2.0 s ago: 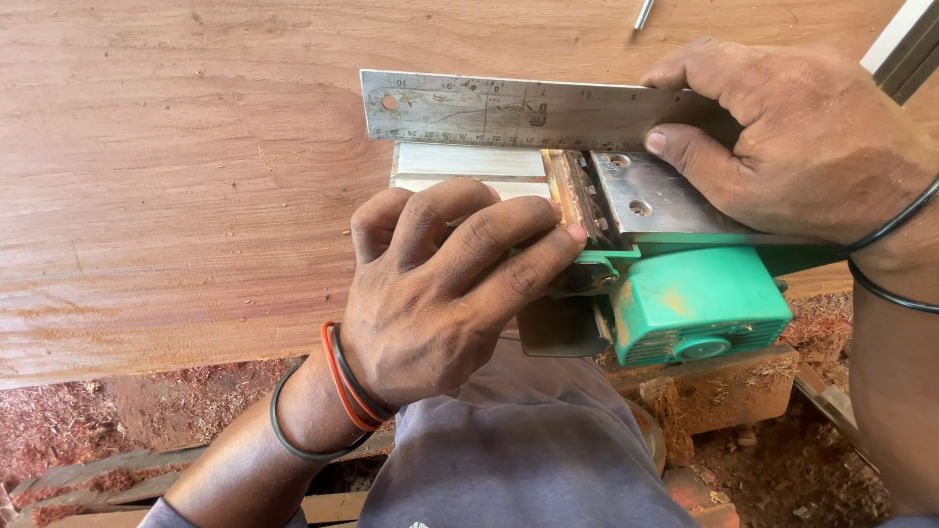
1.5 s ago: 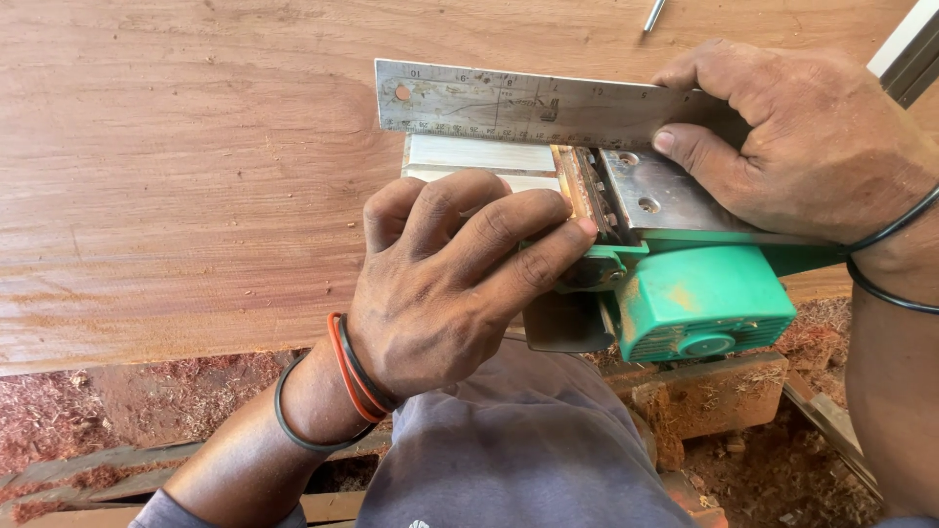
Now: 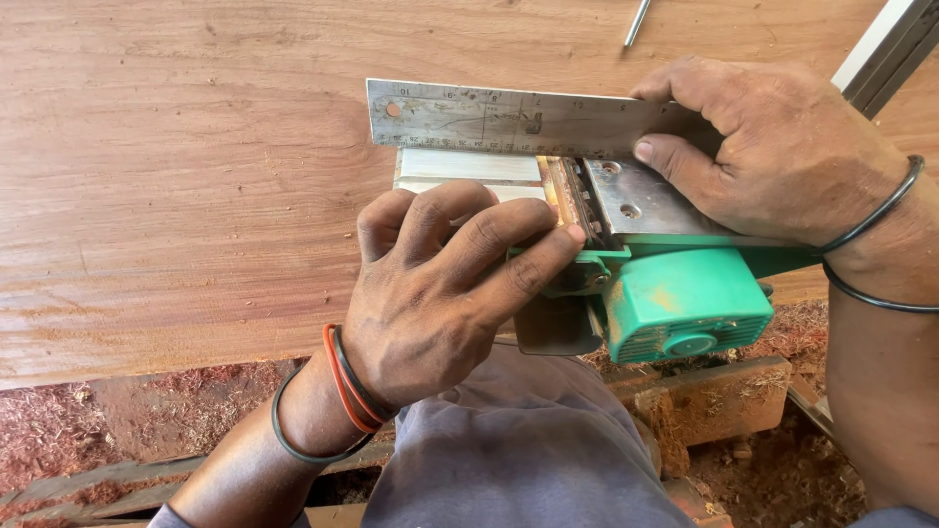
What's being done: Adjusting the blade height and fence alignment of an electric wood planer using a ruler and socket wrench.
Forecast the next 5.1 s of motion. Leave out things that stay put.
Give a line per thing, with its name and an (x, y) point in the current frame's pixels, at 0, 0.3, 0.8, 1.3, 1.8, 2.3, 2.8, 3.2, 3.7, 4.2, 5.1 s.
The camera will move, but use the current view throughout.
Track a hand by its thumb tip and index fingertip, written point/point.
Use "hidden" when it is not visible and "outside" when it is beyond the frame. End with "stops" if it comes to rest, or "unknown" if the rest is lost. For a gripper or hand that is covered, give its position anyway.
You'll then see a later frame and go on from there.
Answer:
left hand: (505, 294)/(575, 226) (507, 292)/(576, 221) (525, 281)/(572, 220) (518, 281)/(576, 220) (506, 284)/(573, 223) (500, 288)/(575, 219) (508, 285)/(574, 224) (514, 292)/(575, 224) (513, 282)/(571, 224) (509, 283)/(567, 229) (519, 278)/(567, 232)

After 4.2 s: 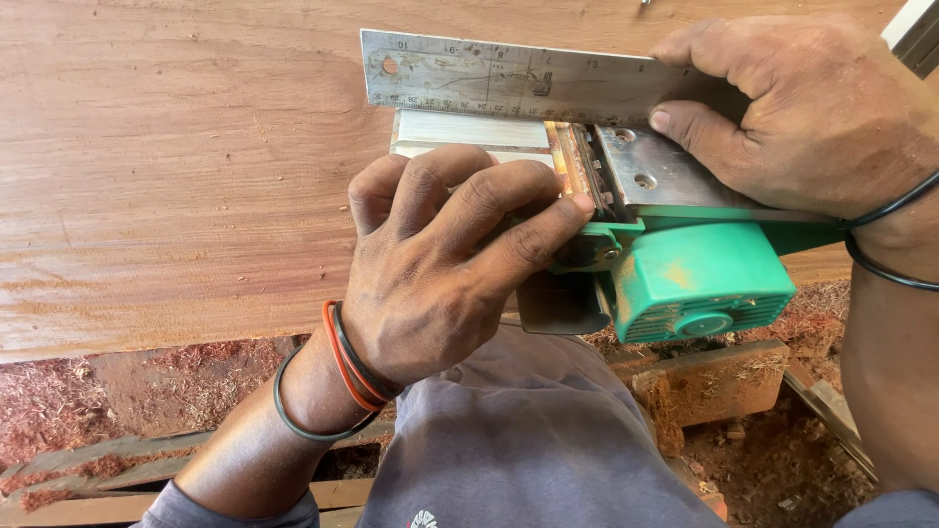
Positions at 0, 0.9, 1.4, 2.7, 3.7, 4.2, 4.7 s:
steel try square with spirit level: (591, 87) (590, 94) (588, 94) outside outside stops
metal T-handle socket wrench: (644, 3) (644, 3) (644, 3) (644, 3) (736, 31) (673, 127) (670, 153)
left hand: (517, 258)/(581, 198) (527, 253)/(581, 201) (540, 246)/(582, 205) (525, 275)/(572, 242) (557, 292)/(608, 240) (568, 291)/(608, 236) (575, 286)/(603, 239)
right hand: (665, 119)/(661, 58) (662, 122)/(656, 60) (659, 116)/(651, 64) outside (707, 46)/(702, 81) (625, 128)/(648, 154) (632, 171)/(652, 183)

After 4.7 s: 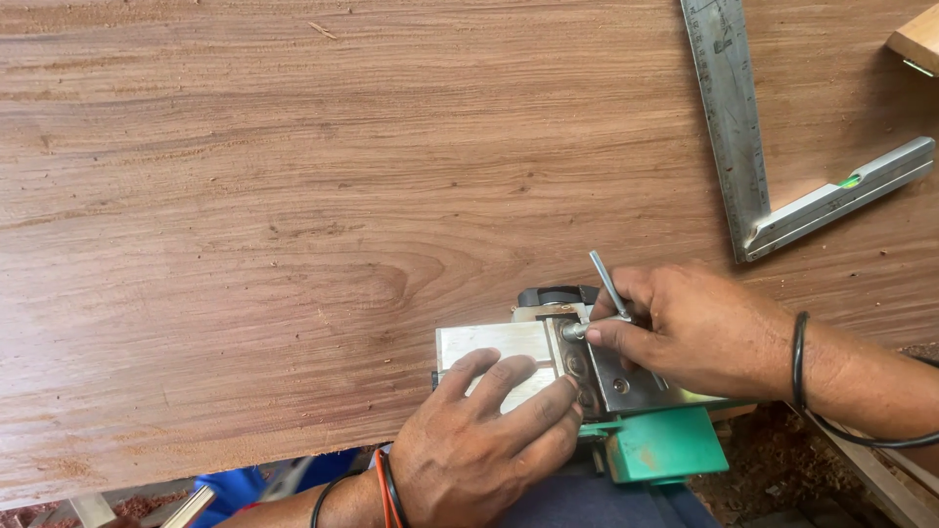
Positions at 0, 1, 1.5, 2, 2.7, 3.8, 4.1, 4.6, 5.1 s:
metal T-handle socket wrench: (619, 318) (618, 314) (620, 316) (618, 315) (615, 318) (561, 287) (542, 292) (536, 286) (646, 364)
right hand: (591, 335)/(608, 331) (591, 339)/(600, 310) (589, 342)/(601, 311) (593, 341)/(603, 309) (598, 343)/(601, 319) (566, 308)/(600, 295) (559, 311)/(582, 306) (549, 309)/(577, 295) (633, 388)/(626, 382)

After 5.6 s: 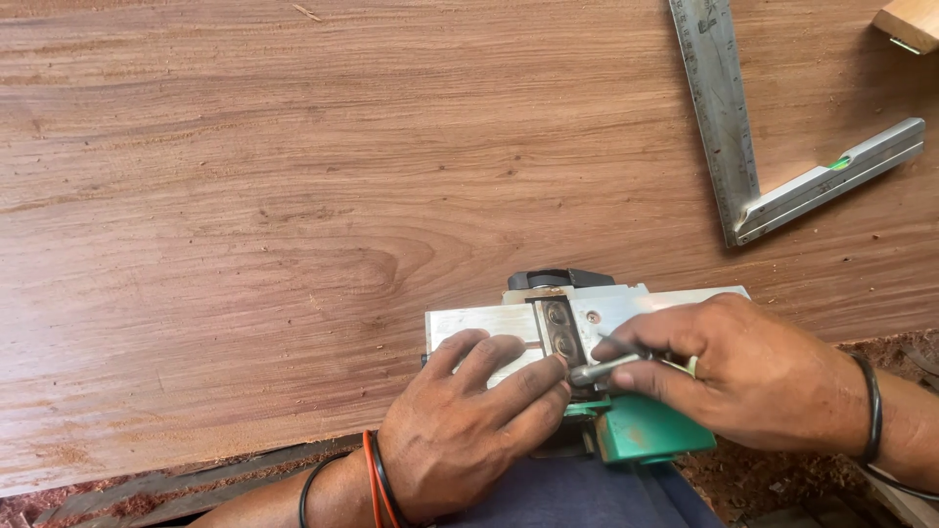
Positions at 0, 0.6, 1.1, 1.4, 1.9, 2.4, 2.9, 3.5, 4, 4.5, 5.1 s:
steel try square with spirit level: (719, 100) (719, 100) (719, 100) (719, 100) (719, 100) (719, 100) (719, 100) (719, 100) (719, 100) (718, 84) (552, 245)
metal T-handle socket wrench: (631, 359) (614, 374) (628, 357) (626, 299) (598, 293) (599, 294) (598, 295) (585, 305) (619, 192) (557, 231) (557, 231)
left hand: (537, 429)/(559, 391) (535, 426)/(560, 392) (535, 427)/(558, 389) (532, 426)/(557, 389) (533, 429)/(559, 392) (533, 430)/(558, 392) (534, 432)/(558, 393) (531, 429)/(556, 393) (524, 439)/(557, 401) (526, 468)/(571, 418) (510, 417)/(521, 393)
right hand: (619, 383)/(602, 369) (628, 389)/(605, 368) (625, 379)/(600, 361) (631, 329)/(654, 328) (599, 319)/(580, 289) (594, 317)/(581, 292) (603, 320)/(576, 298) (604, 320)/(585, 303) (614, 181)/(622, 167) (696, 155)/(763, 110) (617, 282)/(605, 222)

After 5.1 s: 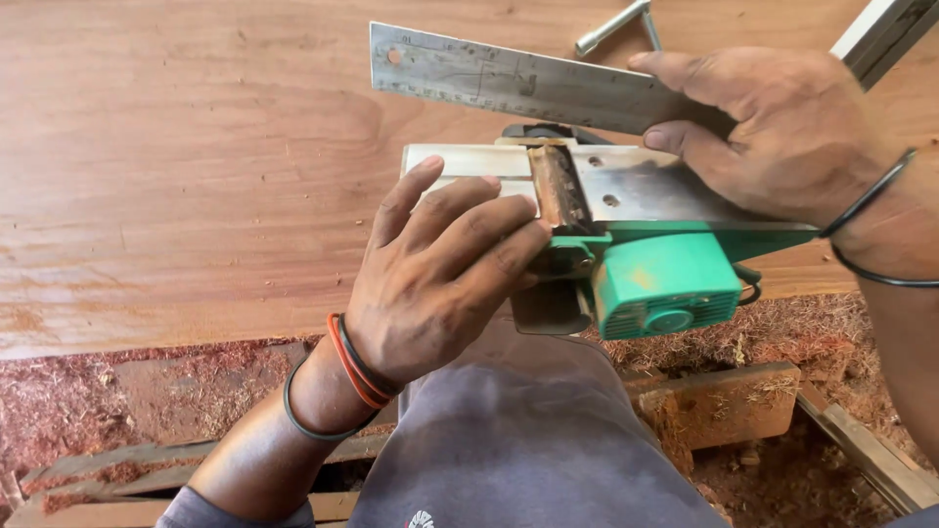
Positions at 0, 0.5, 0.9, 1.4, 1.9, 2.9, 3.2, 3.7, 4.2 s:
steel try square with spirit level: (580, 92) (573, 107) stops
left hand: (526, 268)/(541, 223) (520, 257)/(546, 207) (520, 255)/(552, 210) (519, 251)/(553, 207) (520, 253)/(552, 203) (514, 252)/(553, 204) (512, 247)/(551, 205) stops

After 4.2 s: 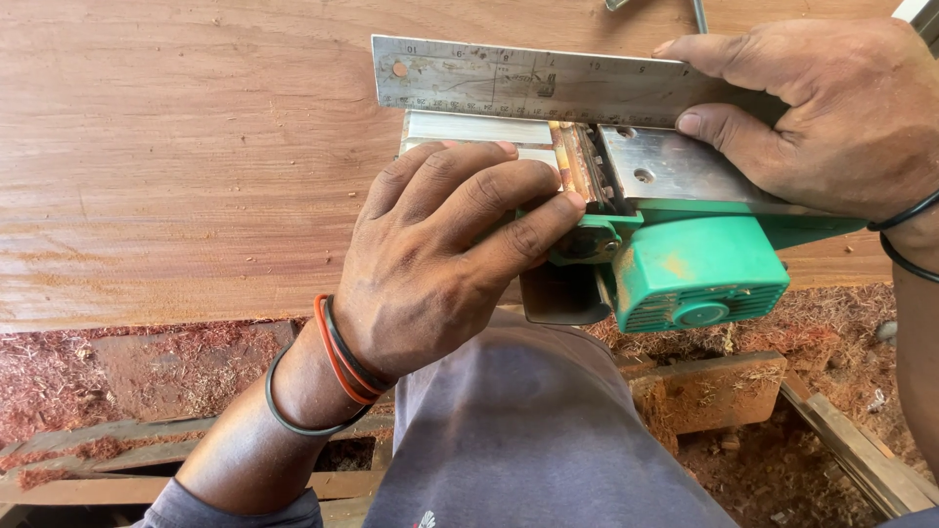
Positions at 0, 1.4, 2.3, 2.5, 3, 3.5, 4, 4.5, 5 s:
left hand: (521, 242)/(564, 202) (513, 256)/(570, 202) (557, 257)/(571, 192) (562, 260)/(572, 194) (551, 257)/(566, 198) (544, 249)/(559, 197) (555, 243)/(570, 194) (549, 248)/(562, 201) (547, 251)/(570, 189)
right hand: (685, 117)/(671, 47) (680, 130)/(664, 58) (688, 106)/(660, 69) (686, 104)/(665, 71) (690, 104)/(675, 50) (687, 117)/(671, 72) (689, 111)/(676, 73) (683, 116)/(676, 64) (681, 120)/(673, 65)

